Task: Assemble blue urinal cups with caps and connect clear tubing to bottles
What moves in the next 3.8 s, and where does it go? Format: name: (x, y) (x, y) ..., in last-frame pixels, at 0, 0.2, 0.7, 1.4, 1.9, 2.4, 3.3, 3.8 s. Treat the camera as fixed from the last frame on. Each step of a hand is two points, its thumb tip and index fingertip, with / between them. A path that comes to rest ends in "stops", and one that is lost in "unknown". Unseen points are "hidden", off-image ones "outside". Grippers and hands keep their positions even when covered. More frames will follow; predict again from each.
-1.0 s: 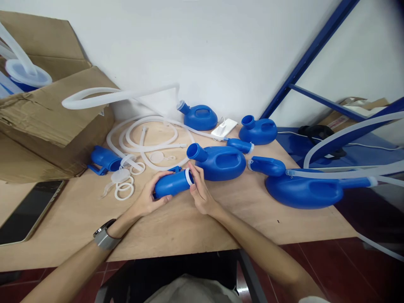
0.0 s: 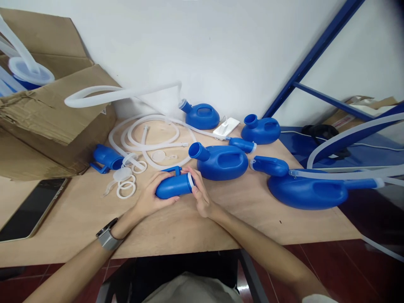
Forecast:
blue urinal cup with handle and white rim: (174, 186) (173, 185) (172, 186) (171, 186) (166, 178) (182, 175) (180, 175) (181, 180)
translucent cap with strap: (121, 174) (121, 174) (121, 174) (121, 174) (121, 174) (121, 174) (113, 177) (167, 168)
left hand: (178, 195)/(174, 174) (178, 194)/(173, 174) (177, 194)/(171, 175) (175, 193)/(170, 176) (171, 185)/(163, 170) (180, 189)/(175, 166) (125, 177)/(114, 175) (174, 165)/(174, 160)
right hand: (193, 186)/(186, 167) (194, 185)/(185, 167) (189, 184)/(182, 167) (187, 183)/(178, 167) (184, 175)/(174, 159) (177, 187)/(178, 159) (187, 167)/(183, 169) (186, 168)/(180, 172)

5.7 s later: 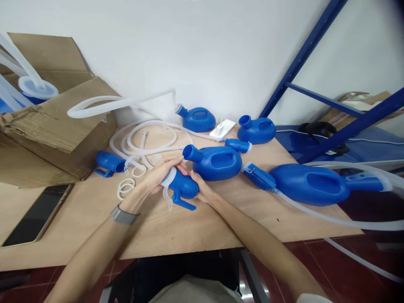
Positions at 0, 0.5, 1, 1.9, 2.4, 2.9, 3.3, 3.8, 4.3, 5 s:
blue urinal cup with handle and white rim: (183, 184) (178, 172) (178, 185) (181, 188) (181, 181) (179, 188) (179, 180) (175, 178) (175, 173) (177, 173)
translucent cap with strap: (169, 177) (168, 160) (171, 167) (177, 171) (178, 166) (175, 172) (174, 165) (165, 164) (162, 173) (165, 175)
left hand: (183, 155)/(182, 165) (162, 147)/(169, 150) (179, 177)/(173, 165) (181, 178)/(169, 174) (184, 191)/(172, 163) (177, 191)/(171, 171) (177, 177)/(171, 164) (172, 173)/(158, 170) (176, 173)/(172, 165) (176, 173)/(176, 169)

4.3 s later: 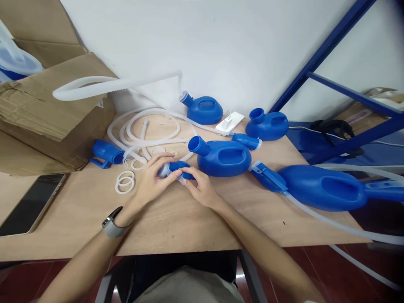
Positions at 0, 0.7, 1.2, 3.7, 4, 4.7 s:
left hand: (180, 169)/(175, 161) (179, 170)/(180, 165) (181, 173)/(182, 167) (180, 171)/(176, 162) (178, 169)/(173, 161) (153, 151)/(160, 154)

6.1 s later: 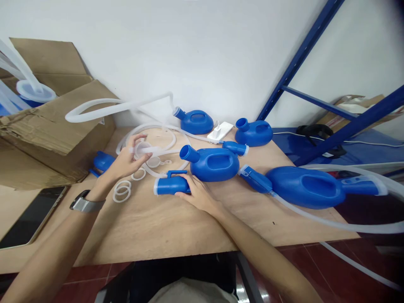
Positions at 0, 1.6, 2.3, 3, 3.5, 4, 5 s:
white plastic ring: (122, 188) (122, 188) (122, 188) (126, 186) (180, 159) (186, 155) hidden
large blue urinal bottle: (215, 164) (208, 165) (208, 168) (212, 167) (212, 168) (211, 168) (209, 170)
left hand: (151, 153)/(144, 137) (186, 159)/(184, 150) (157, 161)/(167, 151) (131, 192)/(136, 186) (184, 160)/(186, 151) (190, 157)/(191, 150) (198, 134)/(202, 150)
right hand: (176, 193)/(177, 175) (202, 168)/(209, 147) (203, 167)/(210, 149) (212, 164)/(215, 151) (213, 161)/(215, 151) (214, 161)/(216, 152) (211, 162)/(212, 154)

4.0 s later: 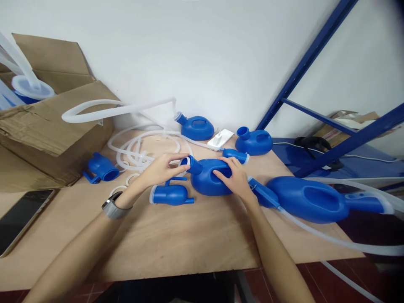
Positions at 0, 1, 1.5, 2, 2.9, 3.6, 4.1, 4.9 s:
white plastic ring: (188, 162) hidden hidden (179, 163) (180, 159) (180, 159) hidden hidden
left hand: (192, 165)/(192, 156) (201, 141)/(203, 157) (200, 142)/(201, 156) (186, 149)/(192, 160) (138, 159)/(144, 150) (158, 148)/(159, 150) (183, 163)/(188, 148) (188, 162)/(191, 149)

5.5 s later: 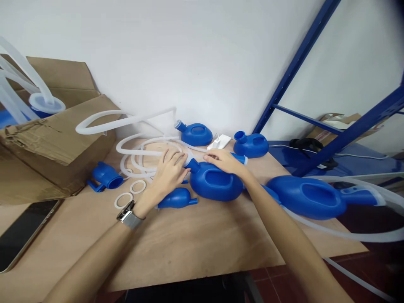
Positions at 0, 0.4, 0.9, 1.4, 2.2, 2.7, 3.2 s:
left hand: (187, 167)/(190, 156) (184, 166)/(184, 156) (186, 164)/(180, 163) (185, 163)/(179, 163) (190, 157)/(182, 156) stops
right hand: (204, 156)/(203, 158) (191, 169)/(180, 152) (187, 172)/(181, 155) (188, 169)/(182, 154) (195, 166)/(186, 156) (195, 166)/(187, 160) unknown

